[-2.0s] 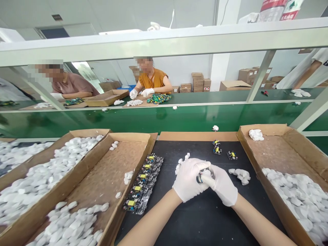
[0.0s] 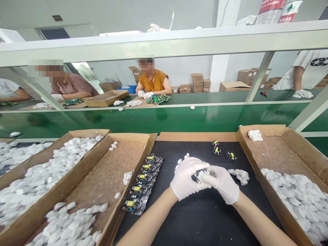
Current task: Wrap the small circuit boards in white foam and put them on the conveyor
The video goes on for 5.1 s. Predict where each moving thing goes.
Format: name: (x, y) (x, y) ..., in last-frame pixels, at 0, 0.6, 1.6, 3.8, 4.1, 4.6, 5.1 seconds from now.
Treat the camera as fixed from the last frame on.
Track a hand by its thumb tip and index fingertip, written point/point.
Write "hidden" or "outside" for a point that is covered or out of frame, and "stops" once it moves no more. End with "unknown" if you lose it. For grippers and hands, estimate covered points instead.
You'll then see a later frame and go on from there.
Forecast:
small circuit board in white foam: (202, 176) (202, 152) (185, 136) (233, 128) (233, 128) hidden hidden
small black circuit board with yellow transformer: (217, 150) hidden hidden (216, 149) (211, 154) (192, 159) (202, 167)
left hand: (213, 184)/(210, 167) (200, 172)/(195, 149) (187, 159)/(181, 147) (186, 159)/(192, 155) (189, 160)/(196, 157) (198, 164)/(200, 149) (208, 175)/(204, 161)
right hand: (200, 175)/(204, 181) (203, 152)/(204, 156) (190, 136)/(191, 140) (216, 154)/(217, 158) (209, 160)/(211, 164) (206, 167)/(201, 161) (210, 164)/(205, 160)

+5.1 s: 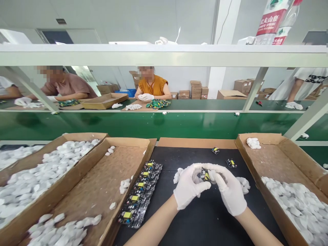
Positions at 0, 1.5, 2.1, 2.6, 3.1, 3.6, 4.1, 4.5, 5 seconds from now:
small black circuit board with yellow transformer: (206, 176) (202, 175) (203, 180) (206, 182) stops
left hand: (210, 184)/(206, 169) (201, 178)/(199, 164) (209, 186)/(207, 170) (213, 189)/(212, 173) (209, 187)/(212, 179) (209, 189)/(211, 176) (207, 189)/(212, 177) (209, 191)/(211, 177) (213, 198)/(213, 177)
right hand: (213, 172)/(207, 168) (209, 174)/(210, 168) (212, 176)/(211, 173) (211, 180)/(203, 176) (213, 180)/(208, 186) (208, 181)/(208, 187) (210, 180)/(211, 189) (206, 179)/(205, 184) (204, 183)/(204, 183)

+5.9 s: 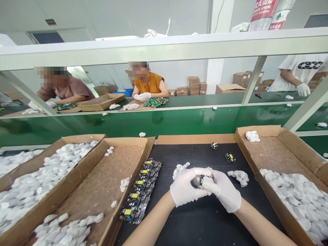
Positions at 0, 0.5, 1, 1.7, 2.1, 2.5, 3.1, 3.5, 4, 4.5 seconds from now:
left hand: (209, 190)/(211, 178) (209, 187)/(206, 171) (215, 190)/(209, 173) (204, 184)/(208, 177) (214, 194)/(209, 169) (205, 183)/(205, 169) (208, 183)/(209, 171) (211, 187)/(212, 177) (210, 191)/(211, 173) (210, 189)/(210, 174)
right hand: (201, 181)/(201, 182) (207, 176)/(197, 181) (206, 179)/(198, 187) (204, 179)/(195, 186) (203, 177)/(198, 183) (198, 178)/(197, 187) (203, 176)/(202, 182) (198, 179)/(202, 183) (199, 180)/(200, 181) (199, 178)/(202, 183)

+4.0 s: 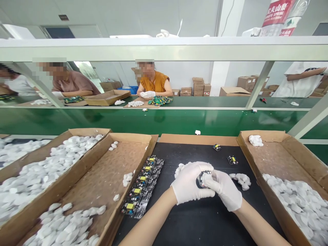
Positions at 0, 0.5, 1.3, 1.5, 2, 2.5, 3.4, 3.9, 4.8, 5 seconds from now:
small black circuit board with yellow transformer: (205, 179) (203, 180) (207, 182) (206, 180) (207, 176) (200, 174) (192, 131) (223, 135) stops
small black circuit board with yellow transformer: (217, 147) (217, 147) (217, 147) (217, 147) (217, 147) (217, 147) hidden hidden (199, 169) (197, 165)
left hand: (213, 192)/(214, 174) (213, 190)/(213, 174) (213, 191)/(210, 173) (214, 194)/(211, 173) (213, 189)/(211, 176) (217, 187)/(209, 173) (188, 168)/(190, 165) (189, 161)/(192, 160) (201, 171)/(201, 170) (193, 162)/(193, 162)
right hand: (203, 179)/(202, 181) (202, 178)/(204, 183) (201, 183)/(202, 183) (203, 179)/(203, 186) (209, 177)/(198, 181) (208, 174)/(201, 181) (205, 127)/(207, 126) (212, 145)/(215, 145) (204, 168)/(203, 167) (211, 165)/(207, 164)

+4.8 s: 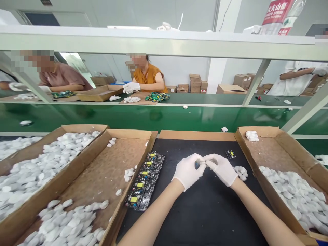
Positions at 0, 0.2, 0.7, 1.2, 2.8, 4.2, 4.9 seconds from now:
white foam piece: (190, 179) (190, 179) (190, 179) (200, 169) hidden hidden hidden
left hand: (202, 164)/(203, 164) (194, 157)/(195, 156) (185, 152)/(187, 149) (199, 157)/(201, 154) (194, 165)/(199, 167) (199, 165)/(196, 159) (206, 165)/(202, 159)
right hand: (206, 162)/(204, 161) (211, 159)/(208, 158) (196, 179)/(190, 174) (200, 167)/(199, 167) unknown

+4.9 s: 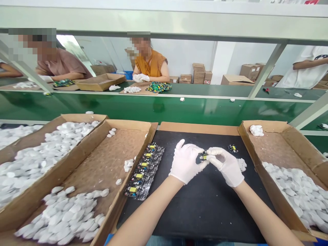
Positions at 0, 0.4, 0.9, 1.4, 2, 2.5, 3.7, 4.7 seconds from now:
small black circuit board with yellow transformer: (204, 156) (206, 160) (205, 164) (206, 169) (206, 169) (206, 169) (206, 168) (207, 166)
left hand: (207, 159)/(203, 153) (208, 162)/(205, 155) (214, 170)/(213, 158) (217, 173)/(215, 160) (214, 170)/(214, 161) (215, 169)/(213, 162) (214, 169)/(216, 160) (216, 174)/(216, 161)
right hand: (208, 158)/(210, 155) (209, 159)/(205, 147) (211, 162)/(207, 149) (211, 166)/(204, 157) (207, 164)/(206, 167) (208, 163)/(207, 167) (210, 166)/(209, 167) (207, 164)/(206, 167)

